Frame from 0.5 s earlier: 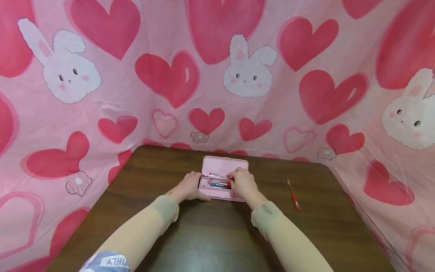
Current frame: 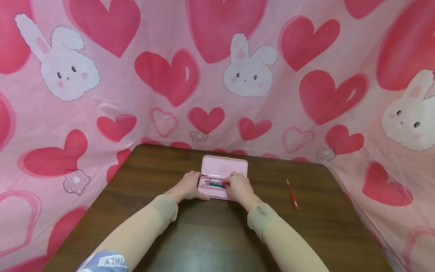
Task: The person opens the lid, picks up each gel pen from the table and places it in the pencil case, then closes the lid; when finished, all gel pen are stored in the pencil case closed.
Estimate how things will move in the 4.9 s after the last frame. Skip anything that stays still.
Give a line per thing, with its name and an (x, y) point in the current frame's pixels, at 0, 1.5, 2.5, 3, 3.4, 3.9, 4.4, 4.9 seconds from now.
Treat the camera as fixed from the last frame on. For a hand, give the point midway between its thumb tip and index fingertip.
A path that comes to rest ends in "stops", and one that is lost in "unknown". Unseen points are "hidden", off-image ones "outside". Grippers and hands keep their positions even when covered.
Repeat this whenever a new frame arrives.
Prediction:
red gel pen: (292, 194) (292, 194) hidden hidden (291, 191) (293, 193) (287, 188) (270, 181)
right hand: (223, 187) (236, 182) (271, 184) (288, 189) (294, 192) (295, 198) (291, 195) (276, 188)

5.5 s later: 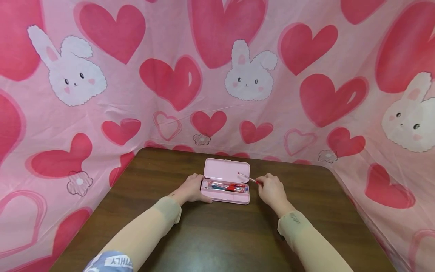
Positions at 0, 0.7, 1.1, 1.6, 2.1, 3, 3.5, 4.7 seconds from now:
red gel pen: (251, 179) (232, 181) (224, 181) (222, 181) (223, 181) (223, 182) (223, 182) hidden
right hand: (258, 185) (238, 186) (231, 188) (229, 189) (227, 185) (240, 162) (242, 163) (237, 195)

